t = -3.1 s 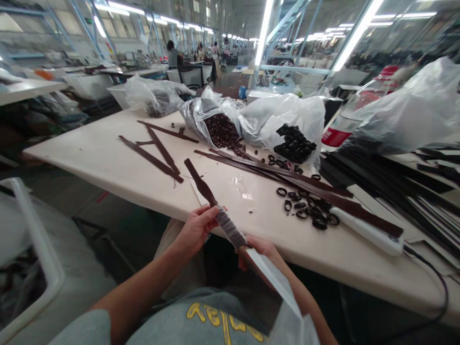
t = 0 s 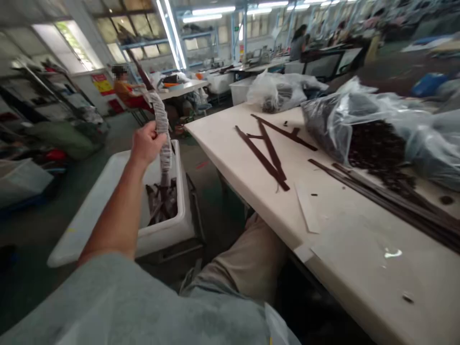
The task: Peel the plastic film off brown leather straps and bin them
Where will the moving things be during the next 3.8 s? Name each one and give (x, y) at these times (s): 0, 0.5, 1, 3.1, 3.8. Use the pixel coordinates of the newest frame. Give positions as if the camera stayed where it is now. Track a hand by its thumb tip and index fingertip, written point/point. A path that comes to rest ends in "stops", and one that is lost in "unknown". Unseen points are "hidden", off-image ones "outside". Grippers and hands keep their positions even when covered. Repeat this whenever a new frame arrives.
translucent plastic film sleeve: hidden hidden hidden (401, 239) (285, 212)
left hand: (166, 137)/(165, 133) (176, 177)/(169, 170) (277, 183)/(284, 169) (459, 258)/outside (294, 209)/(296, 212)

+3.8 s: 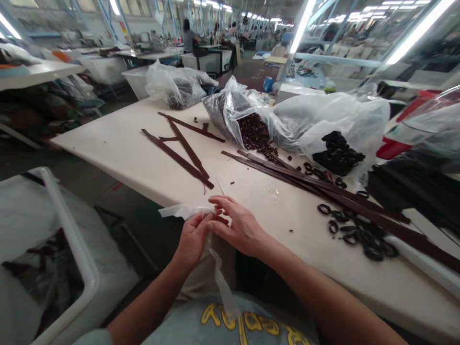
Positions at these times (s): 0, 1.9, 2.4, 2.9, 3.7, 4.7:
brown leather strap: (192, 127) (191, 126) (197, 133) (198, 137) (242, 266) (236, 260)
translucent plastic film sleeve: (208, 218) hidden hidden (174, 214) (210, 218) (180, 223)
right hand: (212, 221)/(208, 208) (212, 143)/(215, 139) (216, 143)/(220, 140) (203, 146)/(206, 150) (299, 319)/(283, 287) (260, 275)/(255, 276)

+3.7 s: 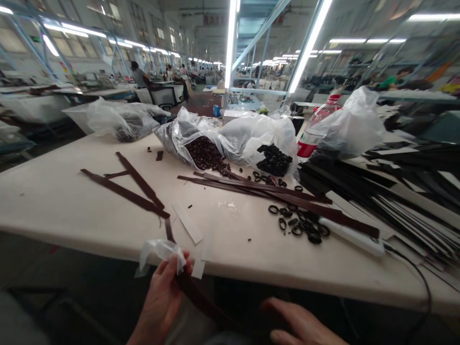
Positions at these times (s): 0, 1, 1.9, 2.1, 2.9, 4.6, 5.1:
brown leather strap: (200, 299) (164, 302) (166, 304) (161, 294) (156, 301) outside (189, 304)
translucent plastic film sleeve: (161, 253) (127, 271) (137, 275) (162, 280) (148, 286) (175, 306) (229, 288)
left hand: (179, 253)/(180, 252) (138, 270)/(140, 271) (152, 275)/(153, 276) (171, 282)/(173, 281) (157, 287)/(158, 291) (181, 317)/(198, 338) (216, 335)/outside
right hand: (266, 334)/(252, 303) (214, 303)/(211, 306) (202, 301)/(206, 310) (184, 289)/(188, 300) (189, 303)/(194, 308) unknown

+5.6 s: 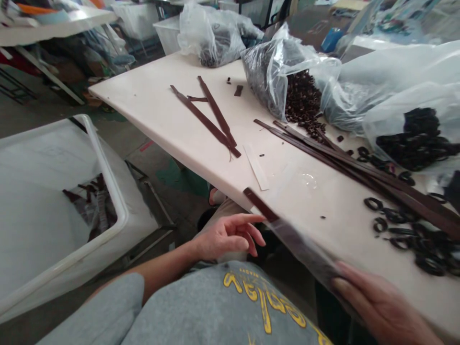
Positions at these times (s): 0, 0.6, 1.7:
brown leather strap: (277, 247) (265, 261) (256, 250)
translucent plastic film sleeve: (281, 252) (259, 257) hidden
left hand: (250, 244)/(265, 223) (244, 225)/(244, 218) (263, 246)/(257, 224)

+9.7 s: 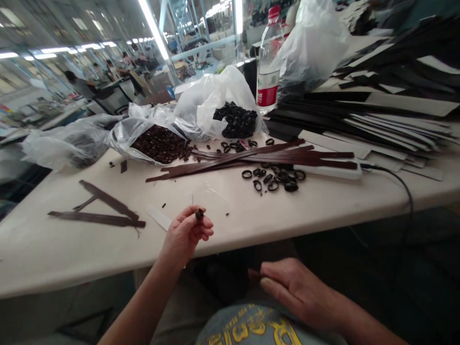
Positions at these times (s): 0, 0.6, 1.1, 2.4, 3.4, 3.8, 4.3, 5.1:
brown leather strap: (256, 276) (240, 250) (238, 258) (238, 278) (443, 211) (300, 196) (289, 286) (258, 278)
translucent plastic film sleeve: hidden hidden hidden hidden (375, 313) (294, 262) (291, 283) (245, 267)
small brown leather loop: (199, 216) (228, 248) (230, 257) (242, 278) (454, 206) (326, 208) hidden hidden
left hand: (202, 214)/(202, 211) (228, 244)/(233, 244) (235, 268)/(235, 251) (228, 279)/(227, 267) (279, 294)/(269, 238) (302, 275)/(310, 287) (282, 302)/(283, 314) (219, 242)/(228, 235)
right hand: (258, 277)/(270, 295) (239, 255)/(245, 262) (232, 268)/(233, 278) (235, 289)/(245, 285) (441, 205)/(377, 223) (310, 223)/(294, 226) (296, 302)/(279, 250) (271, 295)/(278, 321)

